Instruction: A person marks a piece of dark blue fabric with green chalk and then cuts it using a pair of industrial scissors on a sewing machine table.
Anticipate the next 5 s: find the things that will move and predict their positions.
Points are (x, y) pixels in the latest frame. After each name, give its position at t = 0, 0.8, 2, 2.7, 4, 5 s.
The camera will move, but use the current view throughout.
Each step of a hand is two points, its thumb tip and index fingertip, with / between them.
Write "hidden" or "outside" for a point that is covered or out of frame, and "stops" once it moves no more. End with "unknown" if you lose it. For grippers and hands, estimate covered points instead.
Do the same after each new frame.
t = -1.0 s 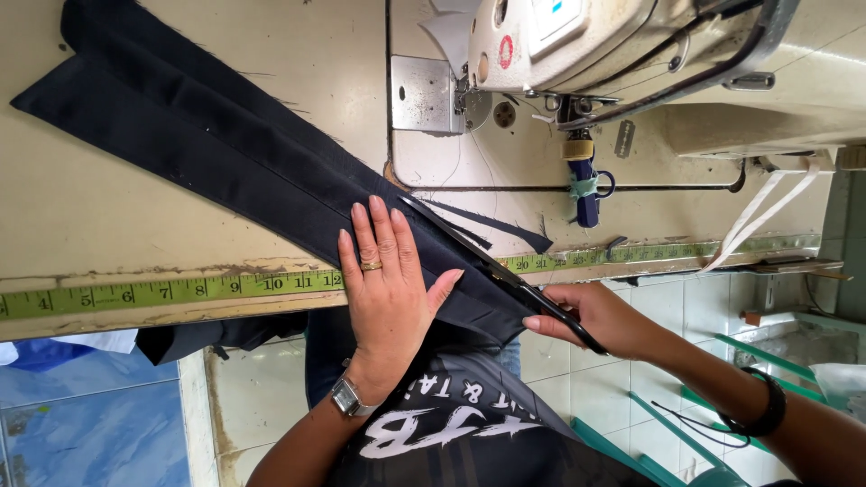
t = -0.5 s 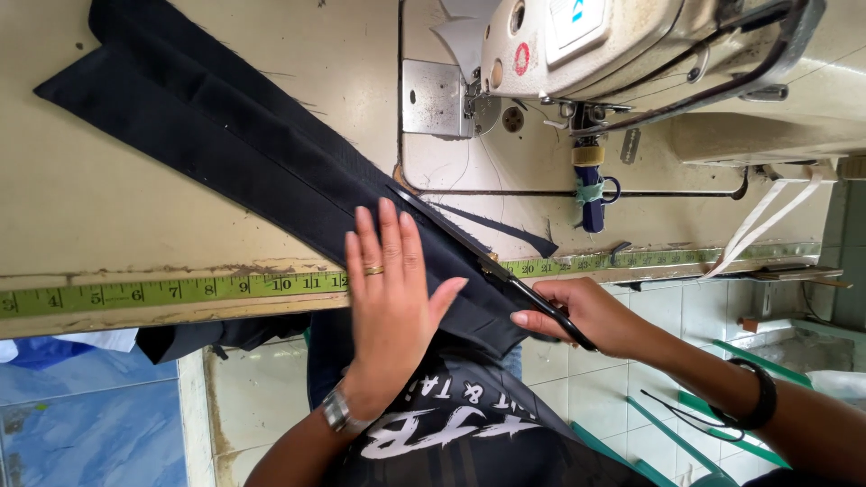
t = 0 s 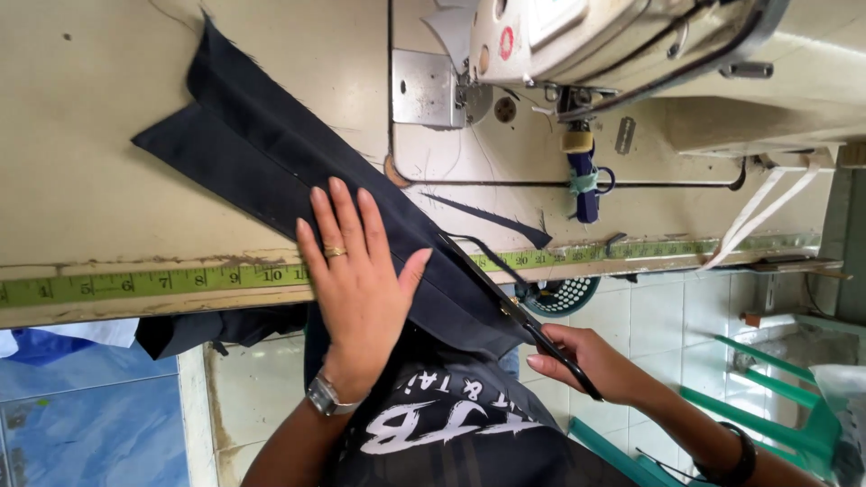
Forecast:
dark blue fabric collar piece: (332, 210) (344, 209) (346, 225) (374, 257) (367, 265) (375, 271)
large black tailor scissors: (514, 313) (509, 304) (475, 279) (480, 281) (435, 244) (442, 227)
left hand: (433, 245)/(362, 189) (452, 261)/(385, 208) (450, 281)/(385, 223) (394, 242)/(345, 189) (385, 255)/(335, 199) (389, 258)/(342, 202)
right hand: (526, 361)/(549, 368) (524, 360)/(545, 369) (490, 329)/(513, 339) (497, 329)/(518, 338) (455, 296)/(478, 308) (446, 269)/(474, 275)

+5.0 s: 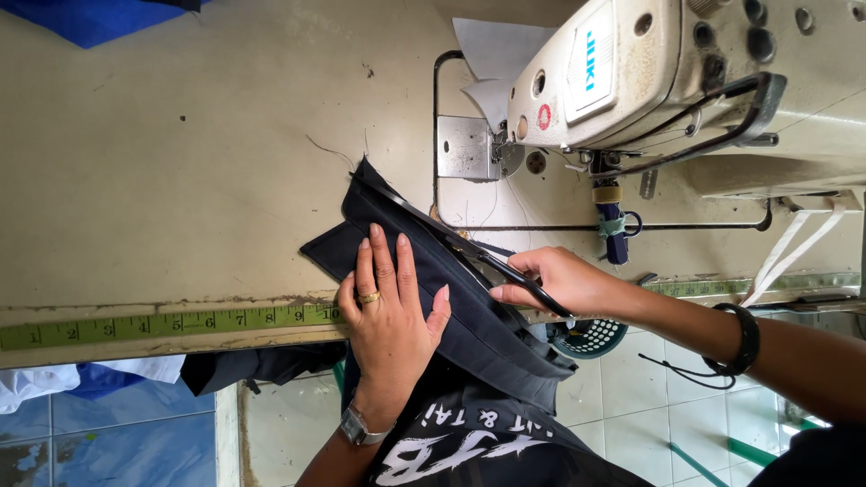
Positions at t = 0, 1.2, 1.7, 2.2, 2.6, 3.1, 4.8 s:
dark blue fabric collar piece: (433, 298) (520, 355) (588, 411) (607, 396) (644, 389) (573, 353) (717, 370)
large black tailor scissors: (487, 260) (697, 202) (692, 213) stops
thin tapered dark fabric strip: (532, 258) (532, 258) (504, 261) hidden hidden hidden hidden
long dark fabric trimming: (507, 311) (507, 311) (564, 354) hidden hidden hidden hidden
white interfacing scraps: (492, 68) hidden hidden hidden hidden hidden (373, 188)
left hand: (444, 287)/(405, 237) (445, 302)/(427, 286) (531, 403)/(534, 400) (541, 379)/(543, 376) (596, 378)/(601, 369) (490, 78)/(484, 79) (348, 191)/(360, 175)
right hand: (492, 298)/(518, 303) (695, 253)/(737, 245) (545, 326)/(574, 261) (687, 290)/(697, 284) (757, 356)/(789, 341) (595, 363)/(592, 361) (717, 373)/(720, 358)

